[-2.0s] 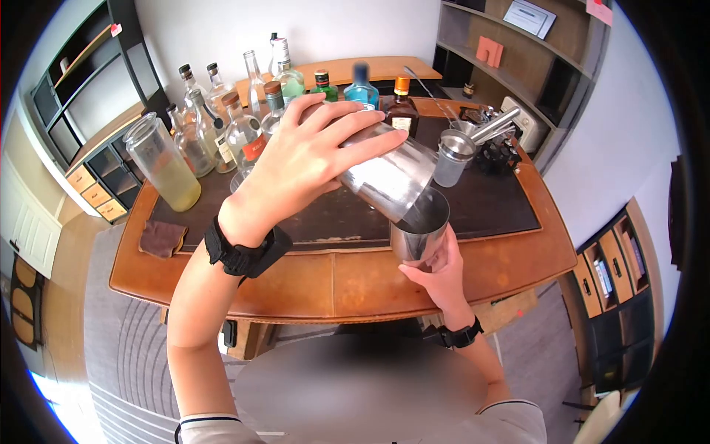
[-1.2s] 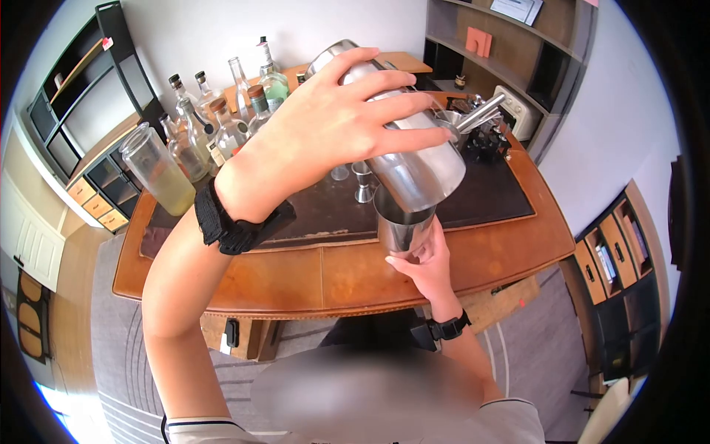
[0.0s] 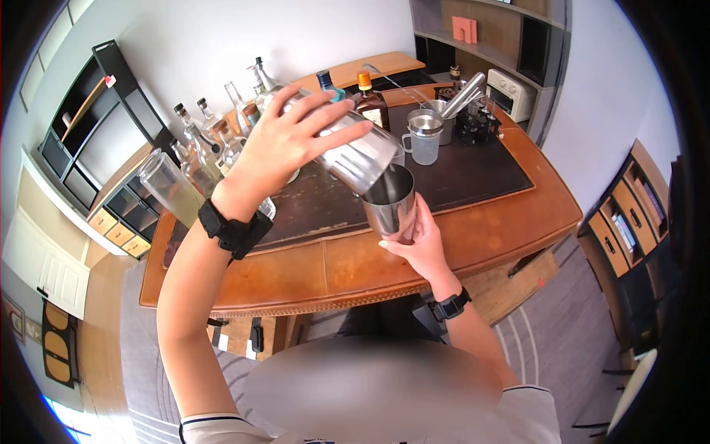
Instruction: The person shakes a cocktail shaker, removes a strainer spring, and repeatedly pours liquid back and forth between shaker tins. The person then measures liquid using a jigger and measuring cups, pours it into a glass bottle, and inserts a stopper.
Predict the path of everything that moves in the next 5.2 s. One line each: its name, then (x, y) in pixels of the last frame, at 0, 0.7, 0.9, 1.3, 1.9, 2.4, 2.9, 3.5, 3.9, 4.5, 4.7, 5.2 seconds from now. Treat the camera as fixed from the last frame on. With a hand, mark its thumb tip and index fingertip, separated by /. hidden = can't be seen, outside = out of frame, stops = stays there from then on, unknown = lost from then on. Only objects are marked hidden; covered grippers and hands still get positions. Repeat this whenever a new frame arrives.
stainless steel shaker tin: (346, 144) (345, 137) (364, 144) (327, 146) (311, 217) (306, 207) (311, 200) (300, 191) (299, 192) (293, 203) (298, 205) (302, 215)
stainless steel shaker tin: (390, 203) (388, 202) (388, 202) (387, 201) (393, 191) (345, 149) (319, 136) (303, 118) (311, 125) (297, 142) (310, 143) (318, 150)
left hand: (311, 135)/(367, 122) (313, 131)/(369, 122) (325, 133)/(382, 126) (289, 151)/(339, 120) (328, 247)/(286, 208) (325, 236)/(284, 200) (326, 230)/(290, 192) (321, 206)/(290, 172) (319, 210)/(290, 173) (313, 223)/(282, 184) (313, 234)/(280, 193) (319, 246)/(285, 201)

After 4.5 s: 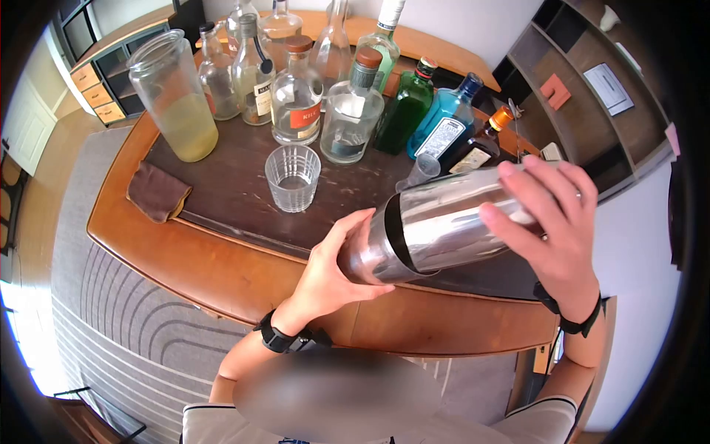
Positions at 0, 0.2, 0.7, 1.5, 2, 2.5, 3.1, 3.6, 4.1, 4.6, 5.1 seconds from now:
stainless steel shaker tin: (374, 246) (383, 258) (381, 273) (372, 269) (330, 255) (374, 255) (442, 275) (495, 288) (532, 310) (502, 300) (499, 293)
stainless steel shaker tin: (464, 219) (481, 240) (488, 264) (517, 244) (444, 289) (419, 282) (426, 288) (428, 296) (429, 304) (435, 298) (435, 294)
left hand: (388, 287)/(370, 209) (383, 303)/(364, 226) (381, 316)/(368, 243) (380, 315)/(341, 246) (332, 301)/(297, 223) (341, 286)/(356, 215) (382, 275)/(479, 251) (438, 273)/(533, 275) (519, 293)/(553, 310) (484, 276)/(529, 293) (454, 263)/(541, 282)
right hand: (517, 220)/(494, 205) (524, 240)/(499, 230) (525, 265)/(505, 252) (533, 270)/(559, 235) (409, 325)/(452, 278) (385, 319)/(433, 266) (403, 327)/(445, 272) unknown

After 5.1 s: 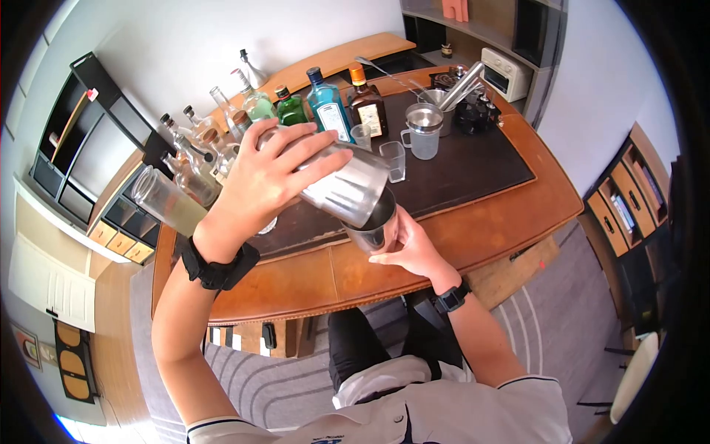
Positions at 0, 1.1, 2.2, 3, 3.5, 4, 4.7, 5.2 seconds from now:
stainless steel shaker tin: (335, 180) (321, 178) (329, 205) hidden hidden (321, 204) stops
stainless steel shaker tin: (374, 225) (373, 220) (383, 165) (299, 141) (286, 152) (327, 146) (339, 130) (335, 134)
left hand: (291, 184)/(341, 149) (282, 185)/(323, 156) (341, 244)/(310, 189) unknown
right hand: (372, 260)/(381, 200) (371, 260)/(382, 199) (406, 197)/(392, 133) (333, 111)/(285, 128) (318, 129)/(279, 152) (357, 134)/(321, 151) (379, 118)/(330, 117) (370, 117)/(331, 121)

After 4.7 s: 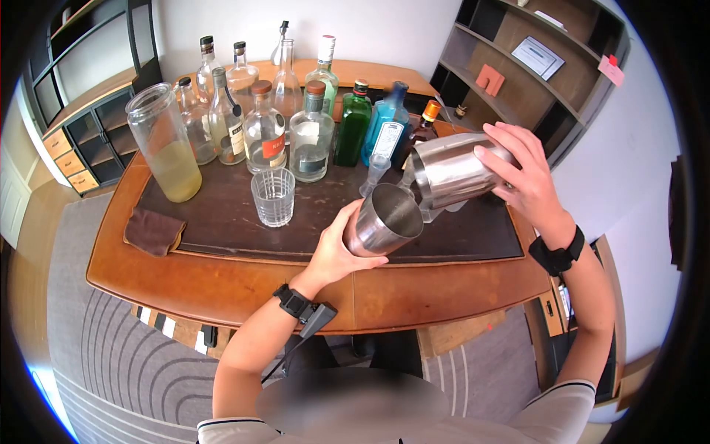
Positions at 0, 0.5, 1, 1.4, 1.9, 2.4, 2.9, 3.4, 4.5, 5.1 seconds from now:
stainless steel shaker tin: (383, 222) (381, 221) (380, 219) (380, 223) (407, 213) (425, 210) (455, 212) (503, 218) (496, 224) (494, 224)
stainless steel shaker tin: (460, 169) (458, 171) (473, 197) (470, 243) (441, 250) (439, 252) (443, 253) (446, 265) stops
left hand: (385, 263)/(366, 199) (384, 260)/(365, 198) (380, 260)/(363, 198) (373, 267)/(361, 201) (378, 251)/(398, 184) (376, 220)/(434, 182) (408, 199)/(479, 197) (482, 192)/(519, 210) (474, 199)/(511, 210) (470, 201)/(507, 212)
right hand: (494, 176)/(472, 157) (492, 173)/(471, 161) (494, 216)/(494, 186) (444, 273)/(470, 238) (426, 283)/(451, 240) (426, 283)/(452, 240) (428, 283)/(455, 242) stops

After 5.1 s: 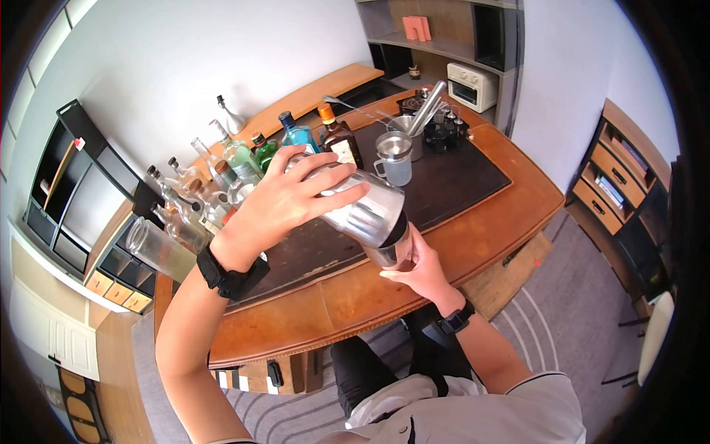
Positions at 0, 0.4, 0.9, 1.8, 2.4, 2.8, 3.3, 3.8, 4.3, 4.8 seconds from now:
stainless steel shaker tin: (357, 203) (345, 202) (302, 207) (317, 238) (314, 242) (314, 242) (312, 245) (312, 240) stops
stainless steel shaker tin: (393, 246) (392, 242) (391, 235) (368, 197) (322, 200) (279, 192) (293, 201) (303, 179) (306, 177) (320, 174)
left hand: (318, 198)/(362, 184) (304, 199)/(345, 183) (278, 236)/(282, 199) (330, 274)/(295, 227) stops
right hand: (382, 273)/(399, 222) (382, 273)/(400, 222) (385, 274)/(403, 222) (392, 230)/(379, 168) (371, 189)/(307, 179) (304, 169)/(263, 198) (318, 184)/(283, 207) (333, 162)/(296, 180) (340, 155)/(294, 169) (347, 157)/(313, 168)

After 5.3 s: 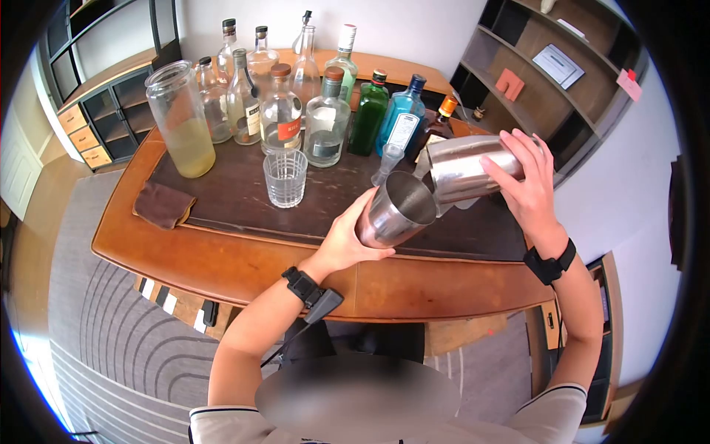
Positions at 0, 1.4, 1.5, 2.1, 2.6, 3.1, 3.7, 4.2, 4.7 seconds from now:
stainless steel shaker tin: (395, 211) (393, 208) (390, 206) (426, 202) (448, 202) (492, 205) (496, 217) (483, 202) (478, 188)
stainless steel shaker tin: (475, 168) (456, 235) (451, 241) (448, 247) (448, 247) (450, 256) (454, 262) (454, 249) (451, 247)
left hand: (392, 254)/(379, 188) (390, 249)/(376, 183) (388, 247)/(373, 180) (390, 225)/(431, 169) (406, 190)/(477, 177) (464, 176)/(517, 191) (476, 189)/(512, 201) (459, 172)/(503, 179) (455, 161)/(497, 165)
right hand: (503, 175)/(480, 161) (437, 272)/(471, 232) (435, 275)/(467, 235) (434, 280)/(465, 239) stops

